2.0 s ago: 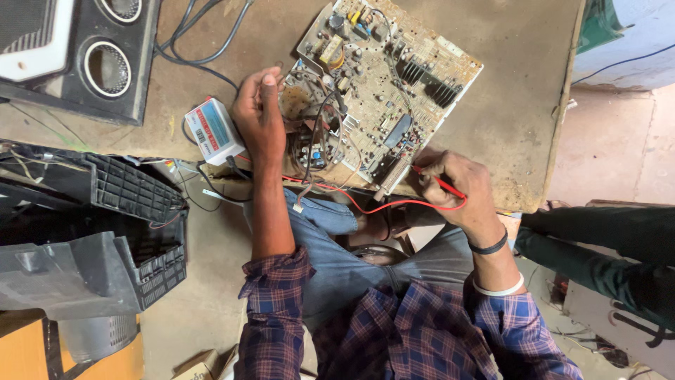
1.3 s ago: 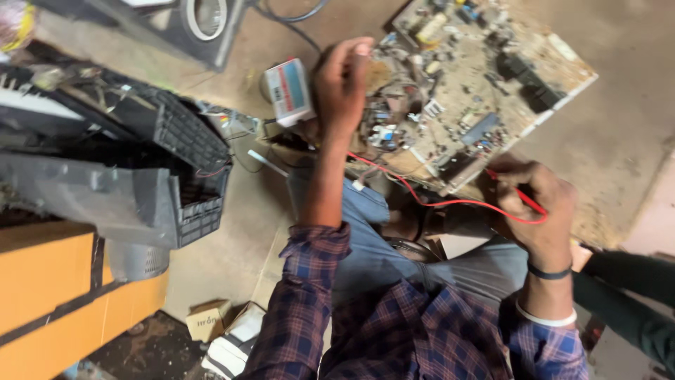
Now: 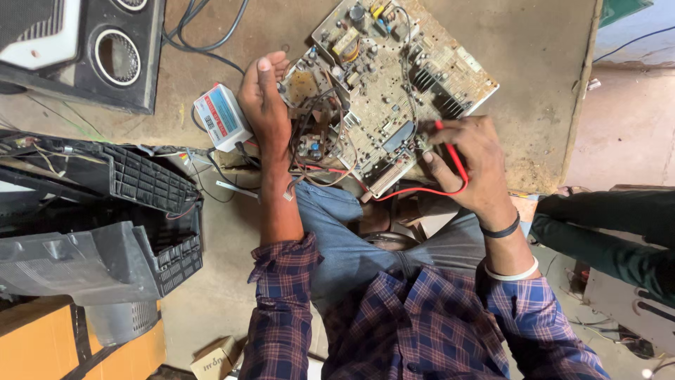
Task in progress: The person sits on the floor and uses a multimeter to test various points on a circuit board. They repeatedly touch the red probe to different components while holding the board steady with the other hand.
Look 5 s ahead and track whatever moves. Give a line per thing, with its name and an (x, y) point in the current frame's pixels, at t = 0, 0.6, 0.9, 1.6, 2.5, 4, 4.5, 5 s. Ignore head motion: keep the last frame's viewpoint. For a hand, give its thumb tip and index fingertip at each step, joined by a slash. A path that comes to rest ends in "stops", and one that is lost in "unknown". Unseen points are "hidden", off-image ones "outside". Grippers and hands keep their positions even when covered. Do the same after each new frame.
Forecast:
red multimeter probe: (451, 151) (440, 160) (443, 157) (486, 151) (482, 150) (461, 163) stops
right hand: (426, 156)/(434, 141) (423, 169)/(420, 151) (425, 165)/(426, 150) (477, 137)/(481, 131) (473, 135)/(477, 132) (447, 156)/(447, 150) stops

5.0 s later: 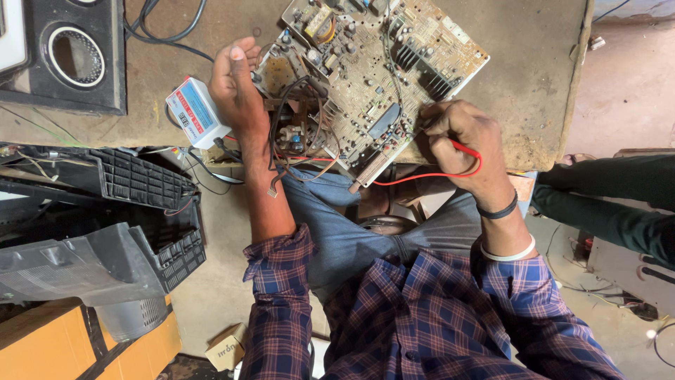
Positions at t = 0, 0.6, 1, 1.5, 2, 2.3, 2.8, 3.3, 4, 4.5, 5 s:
red multimeter probe: (455, 145) (458, 138) (453, 136) (450, 133) (452, 134) (454, 129) (441, 129) (438, 129) (434, 132) (436, 126) (442, 125)
right hand: (438, 136)/(438, 131) (446, 125)/(445, 123) (441, 127)/(441, 123) (437, 128)/(437, 123) (437, 128)/(437, 122) (443, 126)/(439, 120) (434, 129)/(438, 125) (431, 132)/(430, 121) (421, 137)/(423, 125) (425, 126)/(425, 117) (431, 125)/(434, 116)

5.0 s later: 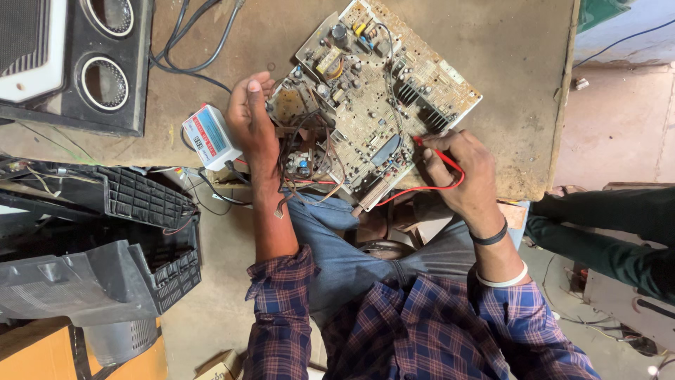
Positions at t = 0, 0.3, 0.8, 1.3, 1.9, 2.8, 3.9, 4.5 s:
right hand: (429, 154)/(432, 146) (426, 152)/(427, 145) (423, 154)/(426, 144) (419, 161)/(417, 149) (434, 151)/(434, 143) (430, 150)/(430, 144) (435, 147)/(433, 139) (437, 145)/(435, 138)

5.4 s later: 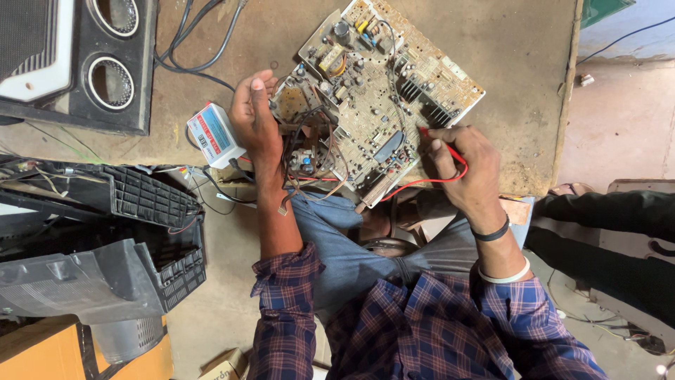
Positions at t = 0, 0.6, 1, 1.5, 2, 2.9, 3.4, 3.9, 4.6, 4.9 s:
red multimeter probe: (445, 146) (445, 148) (448, 147) (464, 164) (458, 163) (458, 162) (454, 161) (452, 158) (442, 156) (440, 154)
right hand: (437, 144)/(436, 136) (437, 147)/(433, 140) (441, 145)/(439, 137) (460, 158)/(459, 160) (450, 158)/(451, 159) (452, 159)/(450, 158) (446, 156)/(443, 153) (445, 155)/(441, 151) (433, 153)/(429, 146) (432, 154)/(426, 145)

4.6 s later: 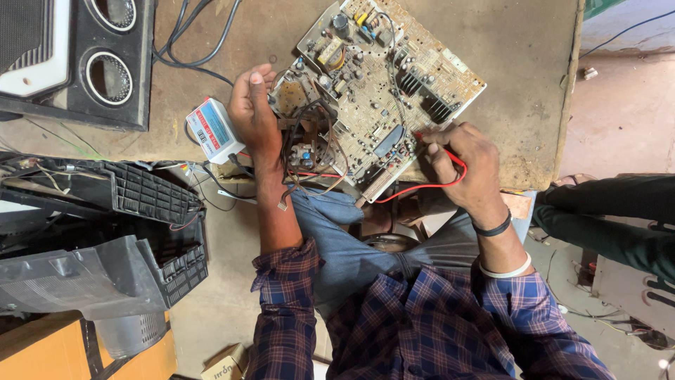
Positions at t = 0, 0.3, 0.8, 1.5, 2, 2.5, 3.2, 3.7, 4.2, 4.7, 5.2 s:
red multimeter probe: (442, 150) (440, 148) (438, 147) (438, 147) (460, 153) (449, 154) (455, 156) (461, 160) (461, 159) (479, 150) (480, 139)
right hand: (434, 148)/(429, 140) (432, 148)/(426, 139) (428, 147)/(423, 137) (430, 148)/(423, 137) (453, 145)/(453, 145) (444, 151)/(444, 150) (451, 149)/(453, 151) (454, 154)/(450, 153) (454, 153)/(449, 151) (471, 144)/(474, 133) (474, 135)/(475, 132)

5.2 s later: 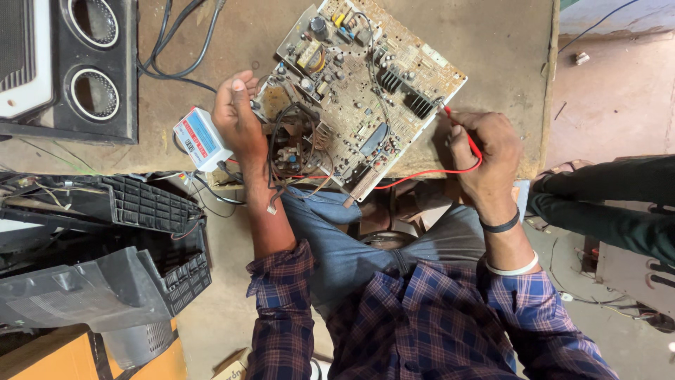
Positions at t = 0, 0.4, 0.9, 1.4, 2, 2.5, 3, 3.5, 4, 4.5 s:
red multimeter probe: (464, 132) (467, 127) (462, 130) (469, 128) (462, 131) (457, 146) (433, 153) (441, 155) (454, 157) (447, 154)
right hand: (457, 128)/(459, 125) (462, 125)/(460, 114) (457, 129)/(456, 120) (465, 124)/(462, 114) (456, 131)/(453, 119) (451, 143)/(447, 135) (428, 149)/(427, 142) (432, 146)/(436, 145) (447, 145)/(443, 145) (437, 145)/(436, 143)

